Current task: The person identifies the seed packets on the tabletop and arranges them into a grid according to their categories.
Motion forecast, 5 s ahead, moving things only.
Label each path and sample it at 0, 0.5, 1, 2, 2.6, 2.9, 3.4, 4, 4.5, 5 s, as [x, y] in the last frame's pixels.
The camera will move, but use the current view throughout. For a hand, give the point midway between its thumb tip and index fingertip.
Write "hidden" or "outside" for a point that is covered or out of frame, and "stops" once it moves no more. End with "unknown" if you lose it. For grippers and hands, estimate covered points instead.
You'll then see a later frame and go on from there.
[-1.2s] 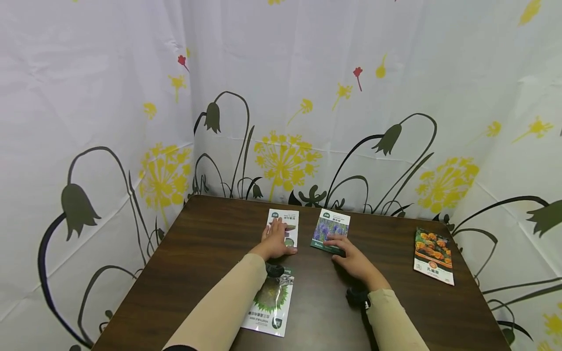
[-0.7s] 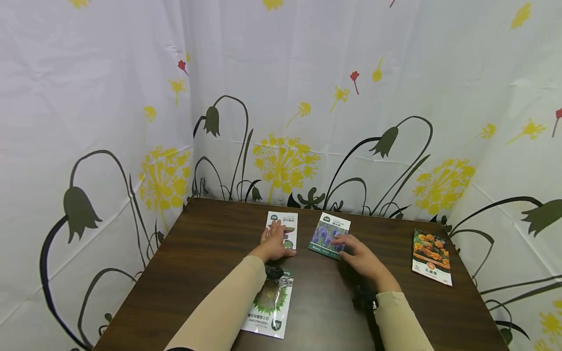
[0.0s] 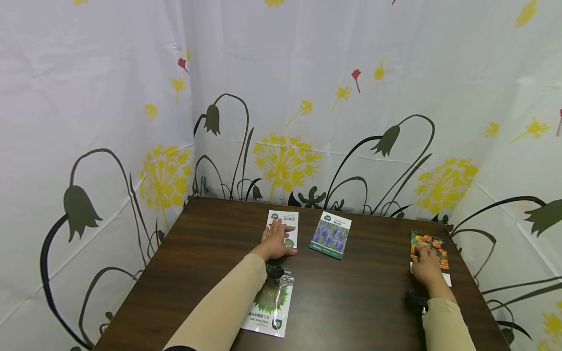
orange marigold seed packet: [429, 258] [400, 258] [388, 263] [367, 278] [360, 283] [358, 286] [353, 293] [347, 300] [334, 306] [327, 305]
right hand: [403, 251] [373, 255] [359, 260] [343, 280] [336, 286] [333, 289] [329, 297] [323, 304] [311, 312] [305, 308]

